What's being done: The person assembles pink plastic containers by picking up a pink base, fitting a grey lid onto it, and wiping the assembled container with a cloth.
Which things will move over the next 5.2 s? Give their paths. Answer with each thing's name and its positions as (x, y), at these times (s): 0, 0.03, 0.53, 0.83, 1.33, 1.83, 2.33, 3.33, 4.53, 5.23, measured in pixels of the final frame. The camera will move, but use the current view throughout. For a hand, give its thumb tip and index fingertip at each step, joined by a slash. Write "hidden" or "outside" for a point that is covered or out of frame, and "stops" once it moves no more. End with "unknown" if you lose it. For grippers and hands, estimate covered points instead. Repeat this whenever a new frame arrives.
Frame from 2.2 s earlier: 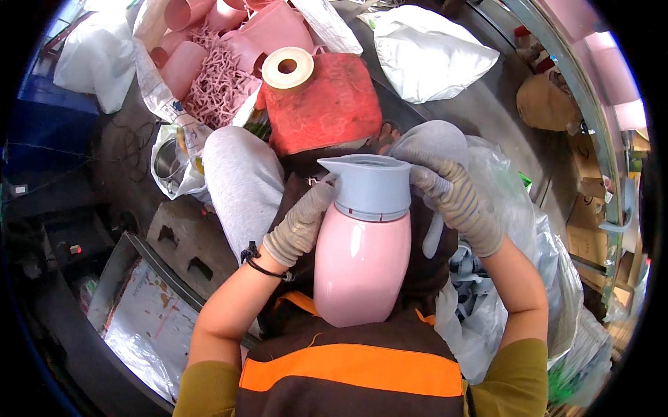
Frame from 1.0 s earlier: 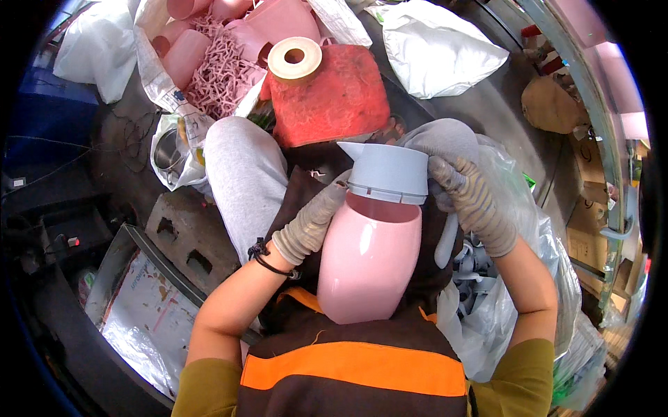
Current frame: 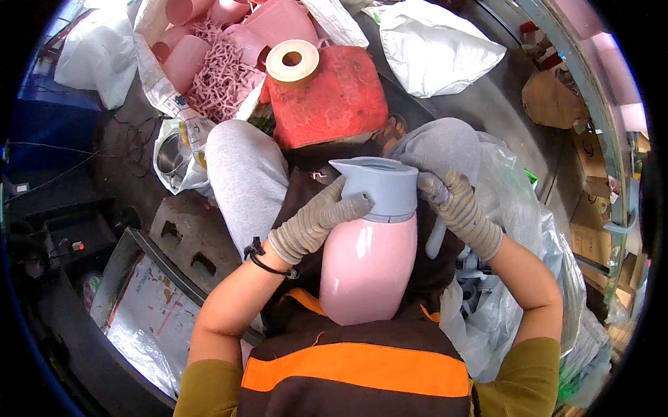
pink plastic jug body: (367, 268) (367, 269) (364, 266) (365, 269) (370, 261) (373, 260) (375, 265) (339, 83) (343, 93) (405, 102)
grey lid with spout and handle: (379, 188) (380, 188) (374, 186) (375, 191) (387, 187) (392, 185) (430, 199) (346, 32) (366, 60) (404, 16)
round wooden ring block: (292, 60) (292, 60) (292, 60) (292, 60) (292, 60) (301, 205) (316, 205) hidden outside outside
left hand: (368, 202)/(379, 175) (369, 204)/(380, 175) (358, 198)/(378, 175) (370, 211)/(379, 176) (324, 93)/(301, 67) (291, 217)/(298, 201) (313, 205)/(332, 188) unknown
right hand: (418, 179)/(405, 160) (418, 180)/(405, 161) (411, 175)/(400, 157) (412, 186)/(401, 164) (417, 233)/(411, 164) (422, 237)/(420, 160) (445, 268)/(478, 176) (391, 55)/(391, 22) (384, 67)/(387, 46) (462, 47)/(460, 25)

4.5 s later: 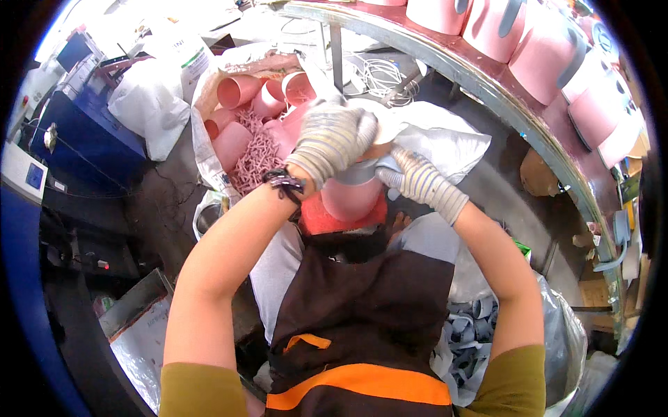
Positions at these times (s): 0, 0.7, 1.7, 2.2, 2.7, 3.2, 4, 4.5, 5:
pink plastic jug body: (351, 195) (386, 204) hidden hidden hidden hidden hidden hidden hidden
grey lid with spout and handle: (367, 170) (387, 143) hidden hidden hidden hidden hidden hidden hidden
round wooden ring block: (374, 127) (309, 114) (331, 180) stops
pink plastic jug body: hidden hidden (258, 398) outside outside (204, 309) (210, 314) (368, 305) (353, 289)
left hand: (359, 130)/(359, 118) (299, 133)/(301, 112) (204, 336)/(200, 335) (265, 400)/(258, 398) (269, 399)/(262, 401) (219, 334)/(201, 309) (151, 290)/(164, 303) (344, 262)/(340, 269) (336, 247)/(344, 233)
right hand: (379, 176)/(383, 158) (424, 161)/(427, 141) (483, 96)/(490, 77) (349, 154)/(345, 123) (372, 196)/(372, 170) (242, 309)/(225, 283) (358, 281)/(351, 255) (483, 275)/(483, 266) (444, 345)/(445, 347)

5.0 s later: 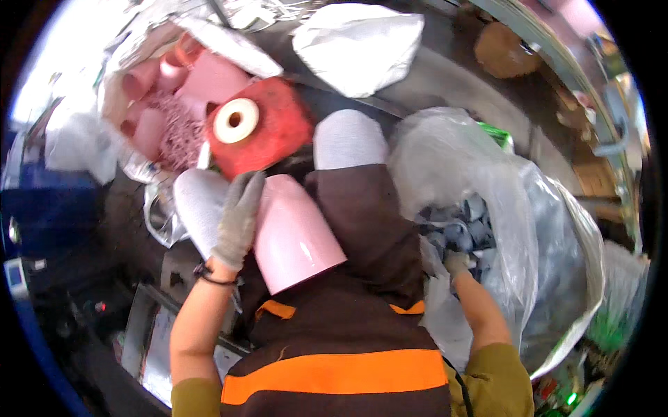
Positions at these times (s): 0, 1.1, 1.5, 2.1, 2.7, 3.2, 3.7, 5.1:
round wooden ring block: (236, 121) (236, 121) (236, 121) (236, 121) (236, 121) (236, 127) (268, 251) (189, 74)
pink plastic jug body: (293, 235) (292, 273) (285, 273) (291, 284) (303, 281) (304, 276) (303, 282) (249, 148)
grey lid with spout and handle: hidden (287, 184) (292, 186) (296, 202) (295, 204) (303, 197) (335, 208) (274, 81)
left hand: (257, 194)/(262, 174) (240, 198)/(284, 183) (236, 197)/(288, 179) (263, 222)/(300, 184) (272, 214)/(282, 187) (255, 140)/(237, 129) (259, 249)/(289, 245) (207, 99)/(186, 75)
right hand: (445, 257)/(447, 258) (330, 160)/(327, 145) (326, 168)/(323, 161) (329, 188)/(329, 176) (327, 198)/(319, 177) (336, 233)/(333, 171) (368, 272)/(369, 175) (274, 92)/(268, 71)

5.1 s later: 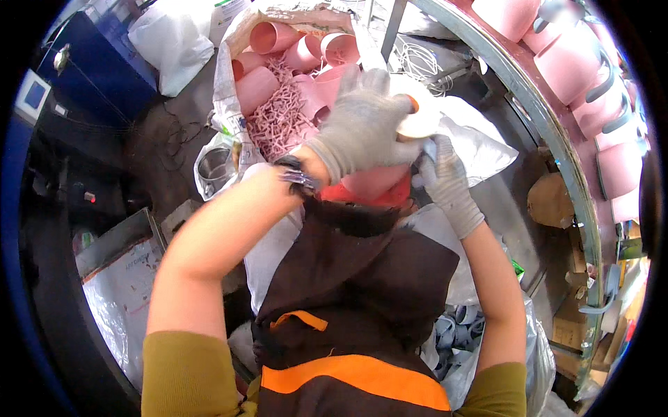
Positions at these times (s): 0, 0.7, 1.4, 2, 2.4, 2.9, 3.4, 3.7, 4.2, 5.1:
round wooden ring block: (411, 108) (405, 84) (356, 156) stops
pink plastic jug body: (374, 181) (369, 162) (569, 40) hidden hidden hidden hidden hidden hidden hidden
grey lid with spout and handle: (426, 149) (410, 127) hidden hidden hidden hidden hidden hidden hidden hidden
pink plastic jug body: hidden hidden hidden (202, 387) (202, 387) (215, 389) (158, 269) (268, 293) (461, 400) (502, 389)
left hand: (416, 143)/(409, 107) (411, 115)/(399, 82) (363, 179)/(356, 158) (301, 141)/(286, 120) (193, 326)/(190, 330) (221, 373)/(217, 371) (172, 248)/(164, 207) (191, 210)/(234, 201) (323, 217)/(321, 228) (375, 245)/(360, 241)

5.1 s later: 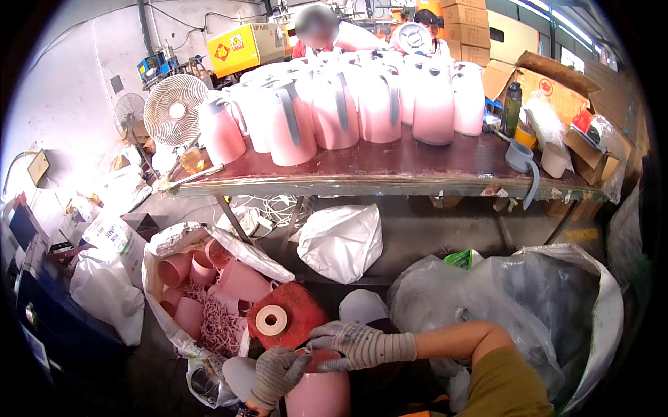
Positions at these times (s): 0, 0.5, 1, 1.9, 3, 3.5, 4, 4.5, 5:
pink plastic jug body: (317, 388) (327, 409) outside (321, 400) (379, 362) (359, 355) (307, 374) (292, 383) (308, 391)
grey lid with spout and handle: hidden hidden hidden hidden hidden hidden (405, 324) (428, 332) (317, 343)
left hand: (307, 362)/(300, 366) (316, 379)/(316, 375) (315, 385)/(309, 381) (313, 368)/(310, 365) (299, 368)/(305, 355) (297, 362)/(305, 356) (301, 362)/(311, 349) (296, 363)/(301, 359) (291, 356)/(312, 346)
right hand: (321, 369)/(315, 352) (331, 384)/(312, 377) (341, 386)/(327, 385) (316, 365)/(314, 355) (432, 383)/(435, 379) (434, 366)/(434, 360) (423, 312)/(413, 312) (424, 353)/(440, 321) (335, 327)/(333, 326)

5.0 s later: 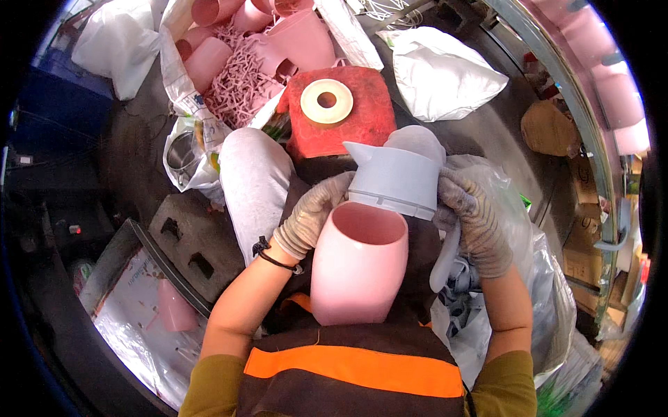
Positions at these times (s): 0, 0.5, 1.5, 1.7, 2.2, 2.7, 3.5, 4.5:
pink plastic jug body: (359, 265) (343, 258) (358, 261) (359, 261) (359, 259) (360, 266) (357, 274) (359, 274)
grey lid with spout and handle: (394, 181) (412, 153) (378, 183) (376, 188) (375, 182) (373, 191) (365, 201) (368, 201)
left hand: (340, 175)/(373, 176) (334, 206)/(352, 194) (332, 178)/(370, 178) (336, 180)/(371, 178) (338, 177)/(368, 173) (345, 188)/(372, 180) (359, 212)/(367, 188) (368, 209)/(372, 183)
right hand: (445, 182)/(428, 173) (455, 163)/(437, 156) (418, 177)/(404, 168) (414, 179)/(403, 169) (418, 176)/(405, 167) (410, 187)/(398, 167) (399, 196)/(389, 175) (388, 221)/(382, 174)

